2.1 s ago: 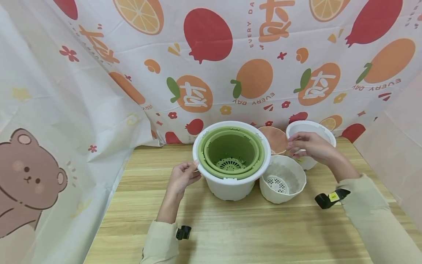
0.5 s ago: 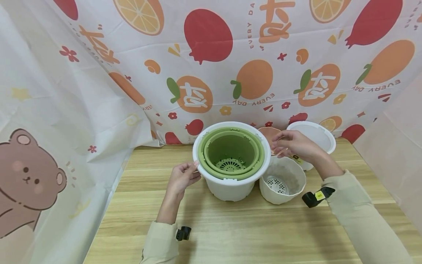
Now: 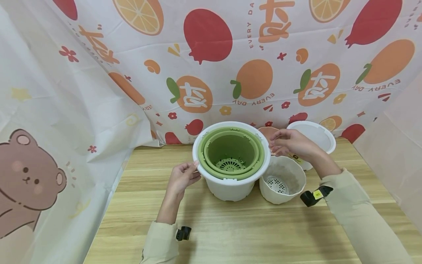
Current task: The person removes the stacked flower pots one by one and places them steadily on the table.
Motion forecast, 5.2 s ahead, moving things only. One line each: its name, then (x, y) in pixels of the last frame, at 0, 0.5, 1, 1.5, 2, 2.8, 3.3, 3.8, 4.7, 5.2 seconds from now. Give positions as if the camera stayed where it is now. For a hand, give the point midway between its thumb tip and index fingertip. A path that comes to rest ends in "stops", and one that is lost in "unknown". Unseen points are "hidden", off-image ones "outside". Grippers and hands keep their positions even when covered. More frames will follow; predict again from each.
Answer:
right hand: (261, 141) (259, 141) (257, 140) (256, 139) (256, 139) (251, 139) (248, 138) (246, 137) (242, 139) (243, 141)

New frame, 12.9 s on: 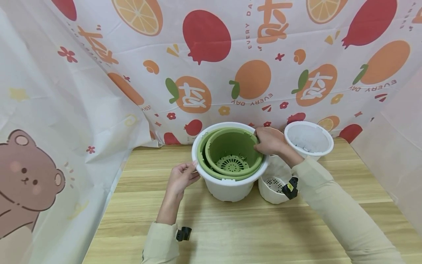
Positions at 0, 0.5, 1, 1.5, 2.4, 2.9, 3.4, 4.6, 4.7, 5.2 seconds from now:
smaller green flower pot: (233, 152) (233, 152) (233, 151) (234, 151) (235, 149) (236, 149) (236, 149) (235, 147) (235, 146) (237, 143)
right hand: (245, 145) (245, 144) (245, 143) (245, 142) (246, 140) (246, 140) (246, 140) (248, 137) (248, 137) (251, 133)

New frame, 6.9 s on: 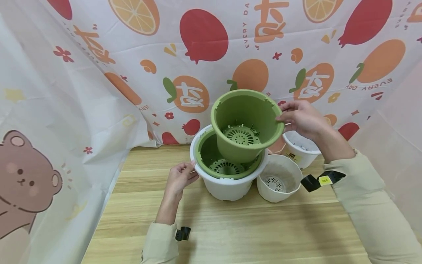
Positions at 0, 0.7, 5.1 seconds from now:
smaller green flower pot: (246, 126) (270, 121) hidden
right hand: (266, 115) (291, 112) unknown

